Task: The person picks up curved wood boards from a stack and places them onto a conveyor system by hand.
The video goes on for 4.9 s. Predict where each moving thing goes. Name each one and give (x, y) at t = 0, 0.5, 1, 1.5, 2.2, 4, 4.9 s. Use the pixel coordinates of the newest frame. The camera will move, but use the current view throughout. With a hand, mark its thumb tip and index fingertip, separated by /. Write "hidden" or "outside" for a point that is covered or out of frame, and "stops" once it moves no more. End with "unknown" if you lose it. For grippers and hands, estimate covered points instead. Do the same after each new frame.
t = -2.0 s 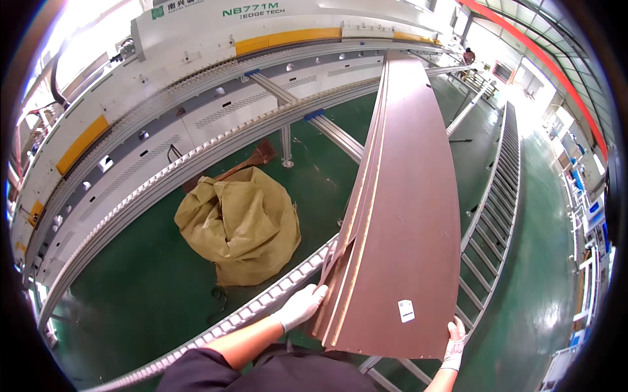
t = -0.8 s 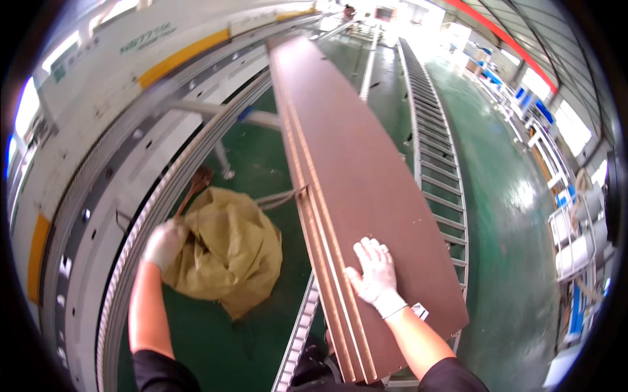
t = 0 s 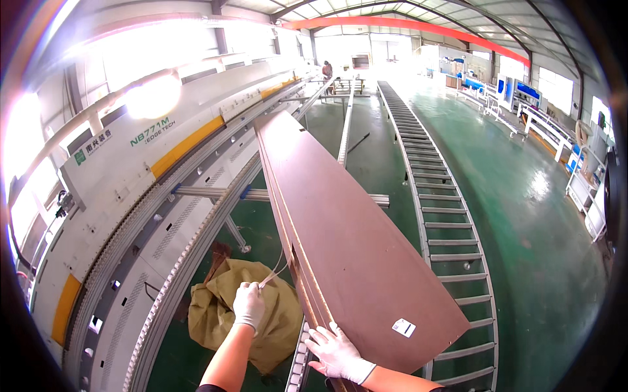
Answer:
long brown notched wood board: (329, 206) (326, 213) (342, 229) (342, 221) (351, 220) (337, 207) (347, 192)
brown edge banding strip: (270, 277) (281, 292) (268, 316) (296, 284) stops
brown edge banding strip: hidden hidden hidden hidden (252, 329) (255, 327) (257, 257)
left hand: (260, 289)/(258, 286) (279, 299)/(272, 306) (292, 385)/(285, 385) (352, 386)/(331, 379) (328, 348)/(327, 345) (210, 387)/(209, 383) (280, 291)/(268, 294)
right hand: (312, 362)/(310, 339) (334, 354)/(326, 329) (396, 387)/(403, 364) (366, 330)/(369, 308) (361, 328)/(368, 303) (420, 315)/(425, 281) (375, 278)/(378, 258)

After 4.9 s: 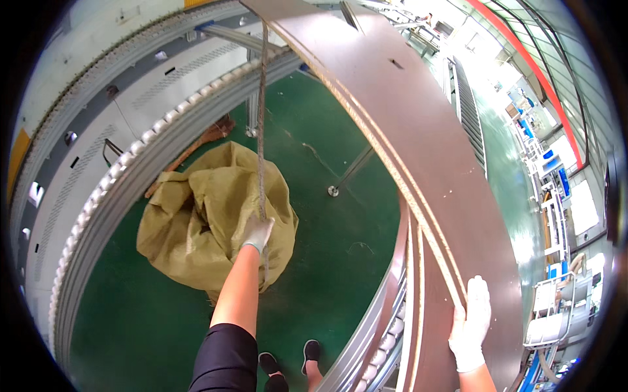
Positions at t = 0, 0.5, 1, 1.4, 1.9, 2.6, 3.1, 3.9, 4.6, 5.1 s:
long brown notched wood board: (427, 142) (418, 132) (434, 142) (390, 147) (358, 205) (255, 228) (308, 276) (351, 288) (413, 210) (418, 246)
brown edge banding strip: (261, 157) (271, 165) (192, 153) (90, 220) (126, 367) hidden outside hidden hidden hidden
left hand: (273, 220)/(252, 214) (269, 206)/(275, 210) (193, 174)/(204, 194) (125, 307)/(142, 329) (115, 350)/(143, 345) (80, 360)/(90, 369) unknown
right hand: (460, 307)/(474, 282) (461, 305)/(475, 278) (436, 288)/(455, 262) (450, 309)/(470, 281) (458, 309)/(474, 288) (392, 350)/(417, 293) (443, 301)/(451, 273) (432, 248)/(447, 230) (422, 221)/(441, 205) (347, 354)/(377, 323)

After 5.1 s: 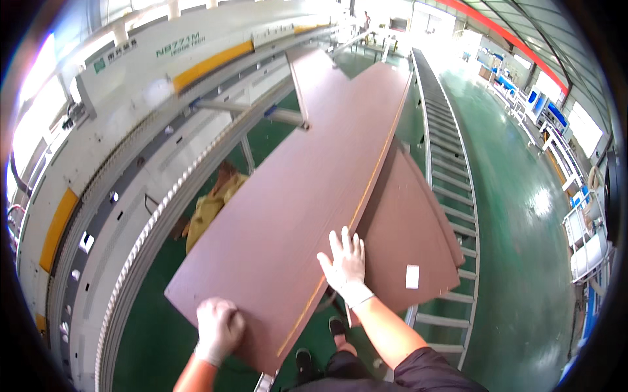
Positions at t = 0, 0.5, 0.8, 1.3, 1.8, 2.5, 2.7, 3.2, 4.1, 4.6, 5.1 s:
long brown notched wood board: (319, 171) (318, 185) (331, 193) (325, 196) (308, 201) (313, 205) (316, 201) (321, 207) (267, 348) (246, 382) outside
brown edge banding strip: (326, 288) (326, 288) (343, 322) (356, 337) outside (333, 361) hidden hidden hidden hidden hidden
left hand: (240, 320)/(234, 310) (196, 262)/(189, 272) (193, 296)/(185, 304) (189, 295)/(181, 307) (184, 282)/(176, 295) (189, 291)/(182, 302) (191, 293)/(184, 303) (191, 316)/(185, 325) outside outside outside
right hand: (319, 257)/(335, 235) (335, 318)/(351, 296) (338, 339)/(342, 326) (355, 324)/(343, 339) unknown

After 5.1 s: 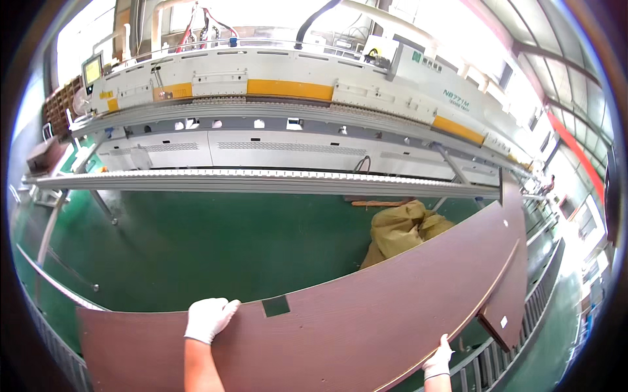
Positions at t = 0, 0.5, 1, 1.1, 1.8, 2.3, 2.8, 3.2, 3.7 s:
long brown notched wood board: (368, 318) (297, 293) (237, 318) (237, 313) (240, 230) (277, 172) stops
long brown notched wood board: (510, 284) (510, 284) (510, 284) (510, 284) (510, 284) (510, 284) (510, 284) (537, 240) (546, 261)
brown edge banding strip: hidden (483, 276) (483, 276) (483, 276) (483, 276) (483, 276) (483, 276) (481, 268) (495, 262)
left hand: (234, 302)/(221, 314) (149, 316)/(145, 329) (138, 334)/(138, 345) (138, 340)/(137, 348) (173, 329)/(155, 313) (258, 285)/(247, 270) (434, 300)/(435, 293) (475, 273)/(473, 276) (481, 267)/(476, 268)
right hand: (447, 334)/(433, 330) (384, 311)/(375, 310) (348, 293)/(337, 295) (339, 293)/(328, 296) (251, 331)/(260, 325) (404, 366)/(402, 364) (481, 328)/(488, 323) (463, 315)/(478, 305) (469, 336)/(483, 326)

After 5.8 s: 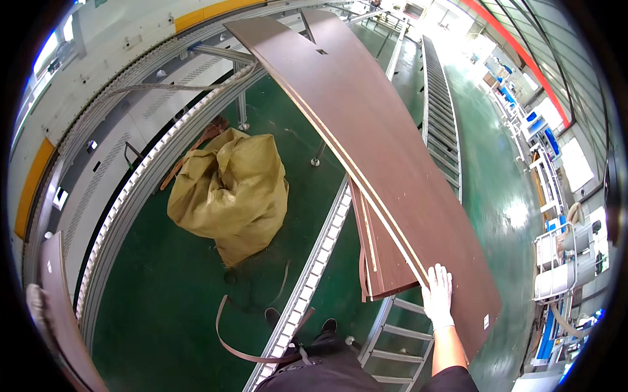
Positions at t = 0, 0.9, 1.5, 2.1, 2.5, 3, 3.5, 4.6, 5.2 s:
long brown notched wood board: (378, 147) (370, 129) (323, 101) (264, 114) (248, 170) (332, 194) (352, 257) (385, 258) (379, 272)
brown edge banding strip: (137, 88) (243, 133) (251, 141) hidden hidden hidden hidden hidden hidden
brown edge banding strip: hidden hidden hidden (308, 194) (338, 219) (350, 268) (365, 282) (416, 301) (416, 320)
left hand: (37, 290)/(44, 299) (236, 185)/(218, 177) (253, 174)/(253, 171) (329, 259)/(324, 255) (116, 273)/(100, 272) (164, 357)/(176, 358) outside (226, 362)/(216, 363) (224, 367)/(219, 369)
right hand: (424, 290)/(432, 270) (427, 222)/(445, 211) (399, 196)/(414, 176) (334, 192)/(338, 174) (327, 239)/(323, 234) (325, 279)/(325, 272) (334, 311)/(330, 309) (412, 332)/(410, 333) (364, 391)/(376, 376)

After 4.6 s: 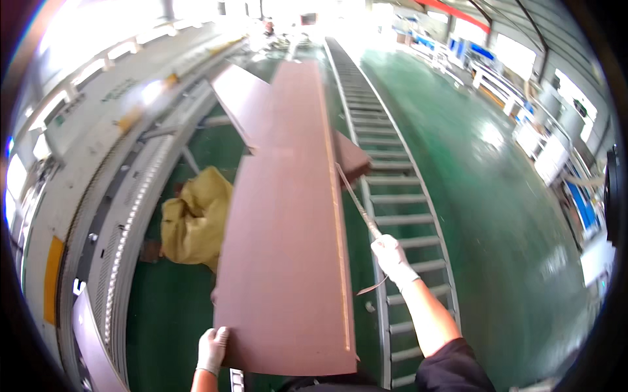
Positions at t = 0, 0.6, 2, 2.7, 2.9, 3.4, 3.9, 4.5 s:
long brown notched wood board: (291, 181) (294, 191) (277, 164) (279, 153) (289, 150) (273, 184) (310, 181) (330, 185)
brown edge banding strip: (365, 216) (380, 234) (380, 234) (346, 178) (337, 174) (401, 375) (374, 267) (406, 274)
left hand: (224, 330)/(221, 340) (227, 340)/(227, 349) (256, 306)/(257, 313) (318, 191)/(306, 176) (315, 181)/(303, 167) (295, 182)/(285, 167) (358, 247)/(357, 250) (350, 243)/(341, 244)
right hand: (379, 243)/(379, 246) (376, 326)/(386, 310) (344, 236)/(351, 240) (346, 184)/(347, 190) (341, 180)/(339, 189) outside (398, 274)/(412, 254) (375, 302)/(375, 313)

